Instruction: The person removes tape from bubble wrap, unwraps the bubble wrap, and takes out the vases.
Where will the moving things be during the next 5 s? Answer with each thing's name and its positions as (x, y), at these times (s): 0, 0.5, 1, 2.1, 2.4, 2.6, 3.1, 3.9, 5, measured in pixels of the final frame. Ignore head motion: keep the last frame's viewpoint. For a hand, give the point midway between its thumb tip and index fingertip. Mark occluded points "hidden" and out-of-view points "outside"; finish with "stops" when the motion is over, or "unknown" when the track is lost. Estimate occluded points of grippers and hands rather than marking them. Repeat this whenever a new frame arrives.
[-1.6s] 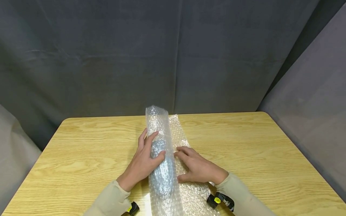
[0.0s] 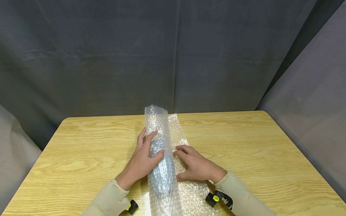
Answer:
light blue ceramic vase: (161, 167) (160, 168) (160, 168) (160, 168) (160, 168) (160, 168) (162, 168) (161, 167) (153, 167)
left hand: (166, 139) (165, 139) (166, 138) (184, 154) (182, 155) (181, 155) (180, 154) (179, 154) (167, 153)

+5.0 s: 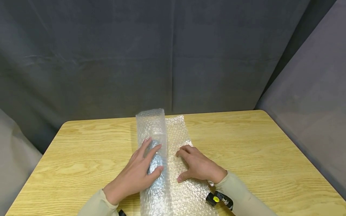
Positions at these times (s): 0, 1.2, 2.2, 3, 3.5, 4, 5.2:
clear bubble wrap sheet: (168, 167) (166, 167) (164, 167) (162, 168) (160, 168) stops
light blue ceramic vase: (154, 168) (150, 169) (146, 169) (143, 169) (141, 169) hidden (141, 170)
left hand: (167, 154) (174, 155) (173, 156) (162, 153) (155, 152) unknown

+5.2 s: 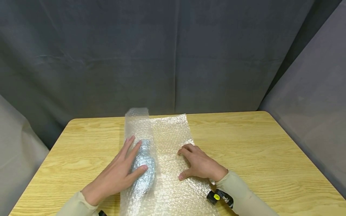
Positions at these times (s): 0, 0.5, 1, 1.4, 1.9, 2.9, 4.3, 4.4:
clear bubble wrap sheet: (160, 167) (160, 167) (159, 166) (158, 166) (157, 166) (156, 167) (153, 167) (152, 167)
left hand: (149, 152) (147, 153) (143, 155) (138, 156) (136, 156) (138, 157) (128, 161) (126, 162)

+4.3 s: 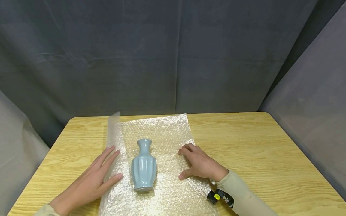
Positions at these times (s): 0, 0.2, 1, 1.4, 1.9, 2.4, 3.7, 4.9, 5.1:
clear bubble wrap sheet: (153, 167) (152, 167) (151, 166) (150, 167) (149, 167) (148, 167) (143, 167) (139, 167) (139, 167)
left hand: (128, 161) (127, 161) (121, 163) (120, 164) (119, 164) (117, 164) (101, 164) (95, 159) (97, 158)

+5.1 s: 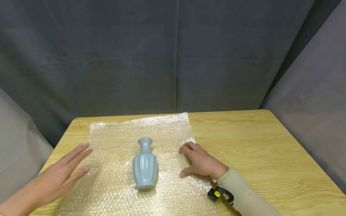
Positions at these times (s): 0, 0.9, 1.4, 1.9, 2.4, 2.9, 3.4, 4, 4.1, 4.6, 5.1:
left hand: (99, 157) (117, 150) (125, 148) (127, 148) (129, 148) unknown

